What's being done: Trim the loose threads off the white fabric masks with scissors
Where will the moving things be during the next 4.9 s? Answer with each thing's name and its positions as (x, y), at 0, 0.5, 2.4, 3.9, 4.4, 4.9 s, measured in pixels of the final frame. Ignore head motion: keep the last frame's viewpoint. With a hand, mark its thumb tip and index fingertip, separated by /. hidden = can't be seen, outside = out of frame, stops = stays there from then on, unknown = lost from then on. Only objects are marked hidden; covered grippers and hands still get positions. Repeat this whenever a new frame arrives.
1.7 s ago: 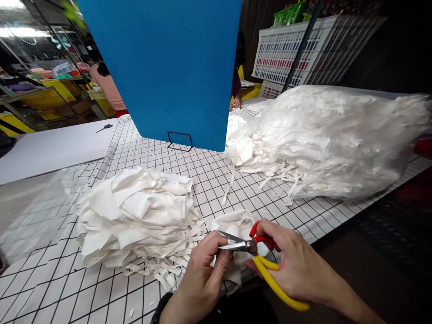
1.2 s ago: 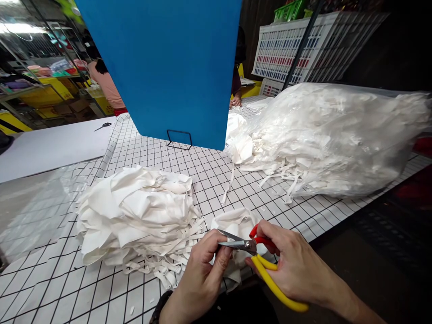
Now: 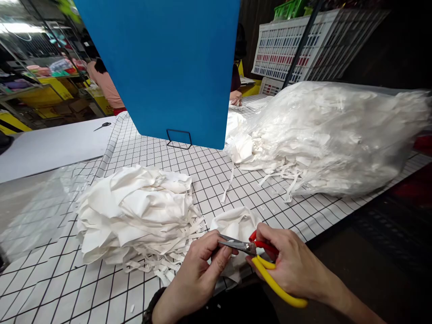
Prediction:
red and yellow scissors: (251, 248) (274, 223) (246, 162) (243, 226) (247, 200) (232, 192)
white fabric mask: (234, 227) (242, 234) hidden hidden hidden hidden
white fabric mask: hidden hidden (214, 203) (213, 184) (211, 185) (206, 186)
left hand: (231, 248)/(234, 260) (241, 255)/(234, 244) (203, 191)/(204, 193) (244, 203)/(243, 211) (233, 209)/(232, 224) (220, 202)/(230, 213)
right hand: (255, 258)/(267, 255) (263, 233)/(279, 231) (244, 171)/(252, 166) (246, 233)/(243, 223) (238, 199)/(245, 194) (225, 197)/(231, 189)

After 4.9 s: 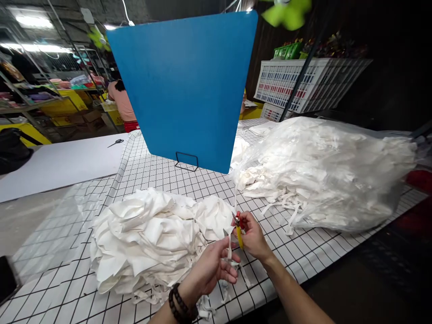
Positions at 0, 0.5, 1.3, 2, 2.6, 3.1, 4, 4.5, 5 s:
red and yellow scissors: (238, 226) (246, 232) (244, 234) (252, 246) (252, 248) (252, 247) (274, 218) (232, 238) (242, 239)
white fabric mask: (214, 217) (216, 215) (216, 215) (217, 217) (217, 218) (217, 218) (221, 219) stops
left hand: (228, 236)/(236, 246) (237, 239)/(239, 245) (233, 235)/(239, 242) (237, 240)/(240, 249) (238, 241)/(241, 250) (238, 244)/(242, 251) (239, 255)/(241, 249) (231, 245)/(228, 256) (226, 241)/(230, 247)
right hand: (232, 230)/(237, 223) (235, 235)/(243, 228) (233, 241)/(243, 234) (248, 262)/(257, 247) (250, 259)/(261, 251) (250, 260)/(262, 251) (256, 225)/(263, 228) (236, 244)/(238, 239) (233, 245)/(238, 238)

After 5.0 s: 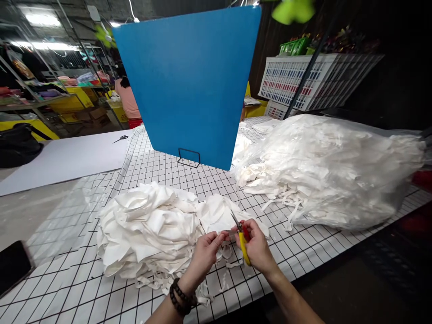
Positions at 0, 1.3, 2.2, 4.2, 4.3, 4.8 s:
red and yellow scissors: (240, 231) (234, 240) (235, 243) (250, 191) (243, 188) (239, 205)
white fabric mask: (221, 214) (219, 215) (220, 216) (124, 209) (134, 210) hidden
left hand: (225, 233)/(229, 240) (220, 234)/(224, 243) (221, 236)/(224, 246) (127, 159)/(130, 163) (148, 174)/(146, 179) (222, 218)/(226, 224)
right hand: (232, 237)/(237, 231) (232, 252)/(243, 242) (234, 252)/(245, 246) (250, 195)/(253, 192) (240, 190)/(244, 188) (235, 202)/(240, 201)

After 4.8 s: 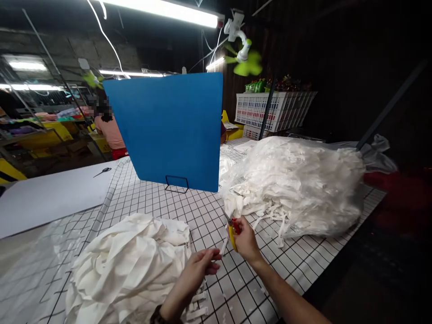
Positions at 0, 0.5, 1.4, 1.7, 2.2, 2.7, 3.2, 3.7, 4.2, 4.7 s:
red and yellow scissors: (231, 227) (251, 270) (245, 268) (243, 268) (240, 270) (240, 273) (240, 273) (241, 274) (236, 261) (239, 239)
white fabric mask: (235, 203) (223, 240) (222, 241) (222, 242) (222, 244) (222, 246) (221, 246) (221, 245) (218, 248) (219, 253)
left hand: (215, 245)/(220, 251) (227, 268)/(233, 272) (220, 261)/(229, 268) (223, 259)/(228, 267) (224, 264)/(229, 275) (224, 266)/(229, 275) (225, 269)/(230, 277) (224, 267)/(229, 278) (204, 267)/(208, 280) (199, 267)/(200, 283)
right hand: (226, 225)/(231, 223) (238, 278)/(247, 274) (243, 280)/(253, 274) (242, 278)/(249, 271) (239, 280)/(247, 272) (243, 281)/(249, 276) (240, 282)/(251, 277) (241, 282)/(255, 278) (236, 275)/(244, 263) (232, 245)/(238, 242)

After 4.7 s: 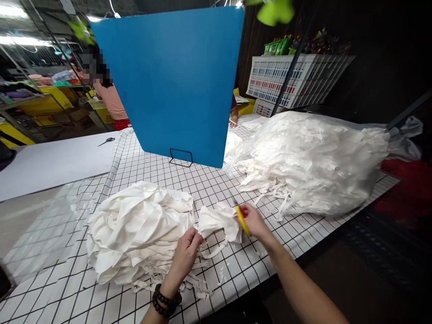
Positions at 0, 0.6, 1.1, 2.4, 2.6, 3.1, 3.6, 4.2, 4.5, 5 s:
red and yellow scissors: (240, 212) (253, 213) (250, 209) (238, 223) (238, 224) (244, 235) (240, 237) stops
white fabric mask: (220, 221) (228, 227) (218, 223) (220, 238) (219, 235) (219, 231) (217, 229) stops
left hand: (200, 232)/(201, 244) (205, 212)/(204, 223) (208, 211)/(203, 209) (222, 222)/(227, 231) (224, 225)/(229, 233) (226, 227)/(230, 238) (227, 231)/(230, 241) (226, 231)/(229, 242) stops
right hand: (233, 216)/(239, 214) (251, 219)/(256, 216) (242, 213)/(251, 210) (226, 228)/(236, 222) (229, 228)/(239, 224) (241, 250)/(248, 236) (236, 252)/(246, 239) (236, 251)/(249, 242) (236, 255)/(248, 241) (236, 256)/(247, 242)

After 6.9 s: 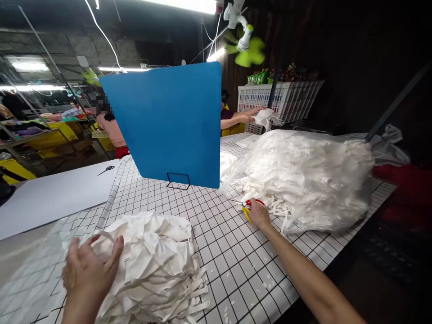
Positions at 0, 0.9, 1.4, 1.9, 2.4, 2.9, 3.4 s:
red and yellow scissors: (245, 206) (227, 239) (225, 252) (318, 225) (396, 235) (316, 295) (275, 270)
white fabric mask: hidden (210, 253) (206, 250) (212, 240) (215, 227) (217, 251) (210, 247)
left hand: (119, 238)/(98, 237) (197, 246)/(202, 244) (200, 248)/(198, 234) (184, 221)/(179, 227) (188, 204)/(186, 206) (242, 262)/(252, 286) (239, 258)/(243, 262)
right hand: (247, 209)/(247, 206) (226, 246)/(229, 238) (227, 261)/(230, 255) (302, 220)/(313, 221) (348, 229)/(368, 229) (289, 321)/(290, 302) (262, 273)/(270, 267)

